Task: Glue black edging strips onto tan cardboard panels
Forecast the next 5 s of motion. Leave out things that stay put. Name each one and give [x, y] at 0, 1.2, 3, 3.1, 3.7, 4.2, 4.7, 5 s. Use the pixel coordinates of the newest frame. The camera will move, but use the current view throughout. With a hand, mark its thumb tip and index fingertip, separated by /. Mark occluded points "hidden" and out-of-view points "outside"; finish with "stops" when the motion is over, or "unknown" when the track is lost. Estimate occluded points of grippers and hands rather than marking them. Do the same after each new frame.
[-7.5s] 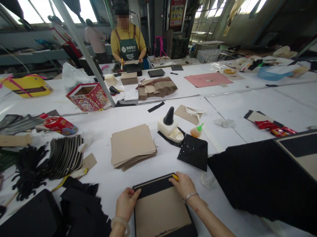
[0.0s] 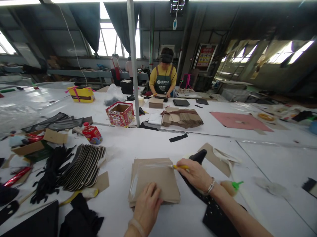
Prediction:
yellow-handled glue brush: [180, 167] outside outside outside outside outside outside outside
tan cardboard sheet: [154, 179] [153, 155] outside outside outside outside outside outside
left hand: [158, 200]/[162, 190] [145, 178]/[146, 174] outside outside unknown
right hand: [179, 168]/[178, 170] outside outside outside outside outside outside outside

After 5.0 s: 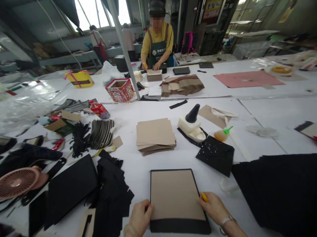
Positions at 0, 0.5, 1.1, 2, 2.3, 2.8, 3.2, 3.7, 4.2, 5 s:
yellow-handled glue brush: [204, 197] [206, 196] [204, 196] [203, 197] [203, 196] [202, 197] [205, 196] [186, 181] [161, 179] [196, 179]
left hand: [152, 203]/[149, 215] [151, 204]/[148, 215] [155, 203]/[151, 215] [151, 205]/[151, 214] [151, 205]/[150, 212] [168, 220]/[172, 195] [179, 215]/[177, 195] [179, 216]/[174, 193] [172, 213]/[173, 192] [176, 216]/[175, 194]
right hand: [200, 198]/[202, 206] [199, 198]/[202, 206] [202, 200]/[202, 205] [200, 199]/[203, 206] [200, 199]/[202, 206] [202, 199]/[200, 204] [203, 193]/[206, 202] [186, 174]/[188, 182] [163, 181]/[160, 183] [196, 181]/[192, 183]

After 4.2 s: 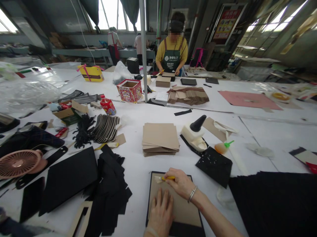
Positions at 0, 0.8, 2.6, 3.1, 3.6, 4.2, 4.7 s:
yellow-handled glue brush: [166, 178] [201, 182] hidden hidden [178, 198] [173, 232] [208, 197]
black edging strip: hidden hidden hidden hidden [104, 168] [152, 197] [176, 195]
left hand: [170, 215]/[172, 195] [174, 218]/[174, 197] [121, 172]/[118, 173] [117, 165]/[115, 169] [105, 171]/[107, 172] [155, 223]/[148, 199] [163, 193]/[159, 196]
right hand: [168, 180]/[165, 182] [201, 184]/[197, 185] unknown

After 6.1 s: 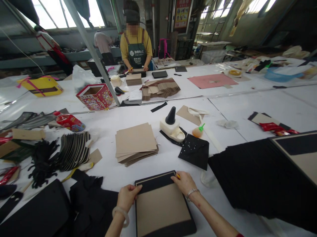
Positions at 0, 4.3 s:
yellow-handled glue brush: [178, 176] [196, 210]
black edging strip: [156, 184] [294, 145]
black rectangular panel: [37, 212] [162, 210]
left hand: [141, 184]/[137, 192] [137, 222]/[137, 229]
right hand: [174, 176]/[176, 182] [188, 208]/[196, 216]

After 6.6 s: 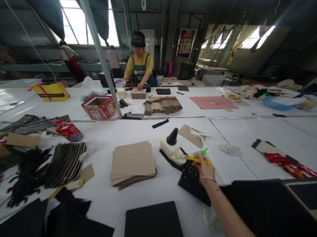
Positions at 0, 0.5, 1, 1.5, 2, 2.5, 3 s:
yellow-handled glue brush: [196, 160] [202, 170] [169, 171] [160, 157] [124, 152] [124, 149] [116, 160]
right hand: [198, 154]/[198, 156] [202, 166]/[204, 167] [174, 169]/[176, 170] [165, 153]/[167, 155] [126, 143]/[130, 144] [126, 141]/[131, 142] [117, 148]/[122, 151]

